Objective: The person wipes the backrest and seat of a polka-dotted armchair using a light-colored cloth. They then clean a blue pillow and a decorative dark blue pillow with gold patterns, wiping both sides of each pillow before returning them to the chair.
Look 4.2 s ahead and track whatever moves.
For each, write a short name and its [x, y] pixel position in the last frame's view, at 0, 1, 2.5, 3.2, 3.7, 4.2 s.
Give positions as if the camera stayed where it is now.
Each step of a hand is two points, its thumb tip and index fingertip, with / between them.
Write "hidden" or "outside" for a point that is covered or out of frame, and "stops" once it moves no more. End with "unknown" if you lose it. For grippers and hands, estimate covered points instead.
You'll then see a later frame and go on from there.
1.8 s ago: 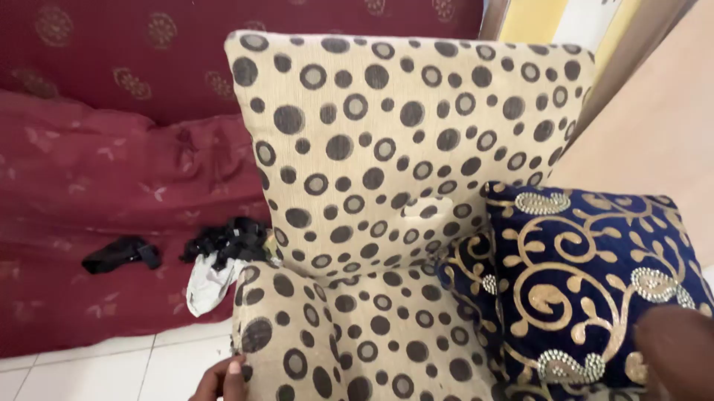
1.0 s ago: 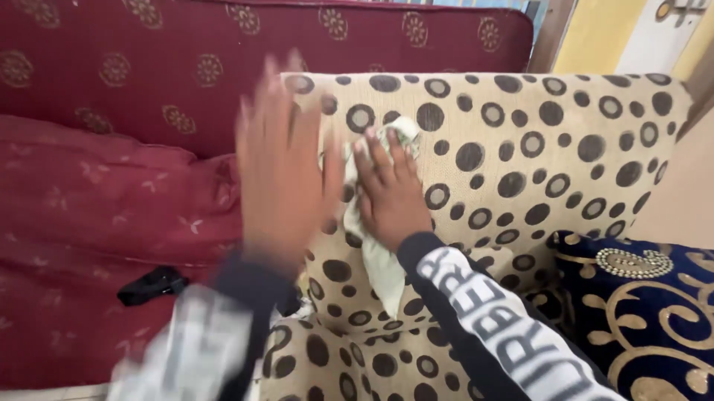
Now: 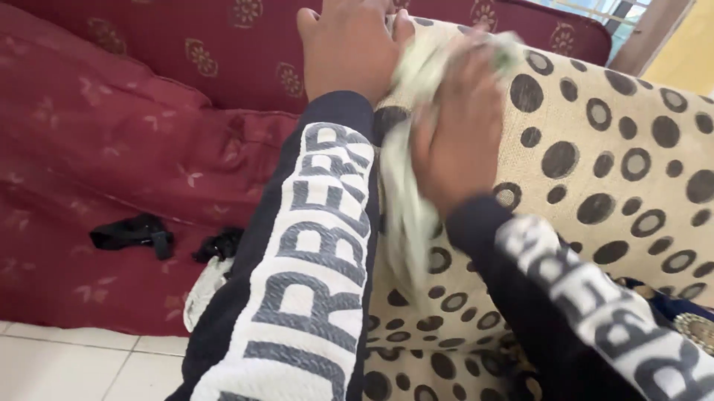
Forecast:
light green cloth: [415, 134] [392, 318] [590, 120] [503, 134] [436, 159] [597, 155]
left hand: [402, 17]/[385, 7] [391, 24]/[371, 35] [390, 31]/[381, 17] unknown
right hand: [416, 123]/[438, 74] [410, 315]/[391, 284] [549, 116]/[541, 59] [495, 98]/[499, 95] [431, 84]/[429, 45] [619, 101]/[700, 89]

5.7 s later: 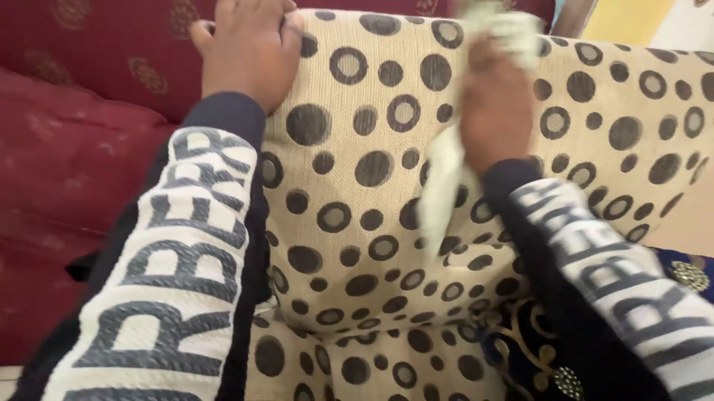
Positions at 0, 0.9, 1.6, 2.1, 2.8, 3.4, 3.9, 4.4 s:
light green cloth: [474, 111] [549, 133] [457, 284] [397, 268] [394, 245] [411, 289] [463, 48] [673, 354]
left hand: [296, 20]/[290, 11] [289, 24]/[280, 34] [301, 36]/[288, 16] [315, 76]/[305, 85] [349, 188]/[335, 129] [431, 335]/[433, 272] [499, 57]/outside [542, 276]/[543, 241]
right hand: [467, 90]/[467, 72] [557, 117]/[574, 100] [454, 291]/[466, 268] [354, 289]/[356, 248] [356, 260]/[368, 224] [480, 245]/[411, 231] [557, 223]/[608, 184] [545, 235]/[589, 195]

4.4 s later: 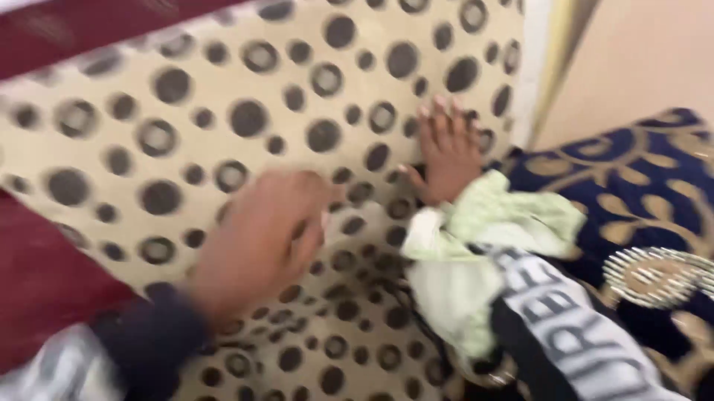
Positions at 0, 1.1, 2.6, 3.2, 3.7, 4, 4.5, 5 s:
light green cloth: [480, 256] [379, 128] [159, 44] outside [477, 66] [281, 53] [260, 303] outside
navy gold-patterned pillow with plain blue back: [630, 256] [630, 256] [630, 256] [630, 256] [630, 256] [630, 256] [545, 249] outside
left hand: [333, 230]/[338, 191] [349, 140]/[380, 122] [221, 96]/[202, 76] [372, 11]/outside [442, 68]/[438, 65] [284, 124]/[286, 116] unknown
right hand: [404, 170]/[424, 113] [397, 174]/[409, 134] [407, 154]/[452, 105] [408, 155]/[452, 110] [411, 178]/[442, 131] [400, 174]/[442, 123] outside outside

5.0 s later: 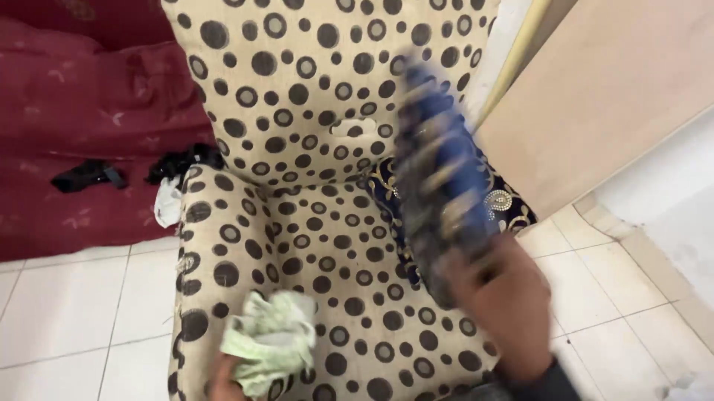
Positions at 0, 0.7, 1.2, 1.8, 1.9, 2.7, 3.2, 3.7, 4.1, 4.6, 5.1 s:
light green cloth: [271, 340] [292, 347] [287, 352] [343, 235] [367, 271] [347, 380] [355, 318] [351, 335] [303, 299] [295, 391] [333, 310]
navy gold-patterned pillow with plain blue back: [446, 184] [341, 281] [361, 315] [372, 319] stops
left hand: [233, 392]/[234, 364] [268, 363]/[263, 324] [267, 383]/[261, 338] [359, 258]/[358, 229] [354, 307]/[373, 282] outside/[372, 378] [376, 344]/[374, 290] outside/[372, 359] [317, 253]/[292, 228] outside/[304, 371] [355, 305]/[347, 273]
right hand: [447, 259]/[476, 260] [423, 335]/[413, 308] [442, 358]/[460, 388] [384, 371]/[408, 302] [398, 354]/[411, 302] [406, 330]/[423, 297] [409, 327]/[425, 295] [411, 329]/[424, 296] [411, 328]/[424, 296] [406, 333]/[417, 298] [421, 326]/[423, 299]

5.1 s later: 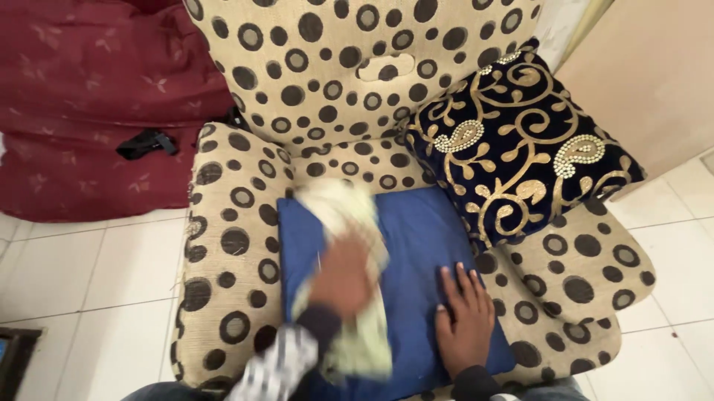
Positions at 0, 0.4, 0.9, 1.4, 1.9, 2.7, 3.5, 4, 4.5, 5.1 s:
light green cloth: [348, 278] [311, 302] [392, 315] [356, 242] [350, 309] [340, 276] [392, 285] [382, 288] [455, 293] [459, 279]
left hand: [372, 275]/[364, 241] [343, 285]/[315, 243] [399, 377]/[419, 330] [384, 210]/[361, 187] [368, 318]/[368, 278] [361, 262]/[356, 225] [350, 280]/[372, 256] [332, 325]/[317, 284] [337, 316]/[325, 277] [334, 322]/[322, 284]
right hand: [442, 302]/[446, 272] [454, 304]/[451, 274] [460, 311]/[453, 277] [469, 295]/[457, 267] [447, 298]/[471, 265] [463, 299]/[464, 273] [402, 321]/[439, 278] [374, 311]/[378, 265] [443, 265]/[464, 236] [458, 237]/[471, 219]

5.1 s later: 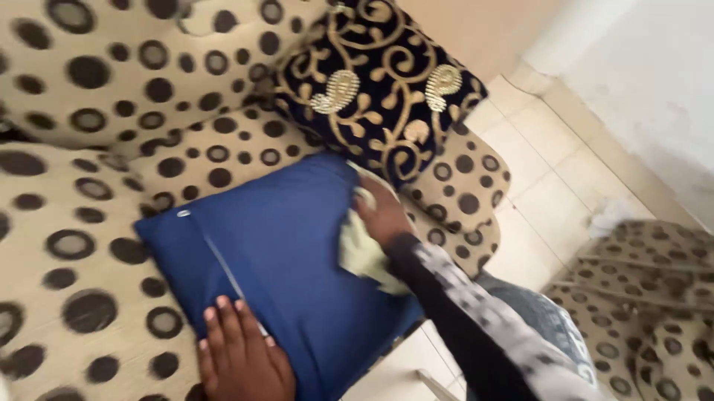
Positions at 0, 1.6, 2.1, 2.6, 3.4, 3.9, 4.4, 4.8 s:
light green cloth: [368, 239] [241, 252] [318, 286] [300, 320] [404, 242] [449, 172] [318, 257] [285, 167]
navy gold-patterned pillow with plain blue back: [284, 273] [284, 273] [284, 273] [284, 273] [212, 248] [310, 210] [314, 250] [314, 250]
left hand: [263, 338]/[232, 302] [313, 378]/[224, 341] unknown
right hand: [358, 199]/[364, 178] [196, 260]/[179, 196] [329, 314]/[297, 285] [319, 357]/[271, 344] [444, 193]/[406, 195] [451, 194]/[444, 194] [302, 321]/[272, 273] [271, 187]/[266, 156]

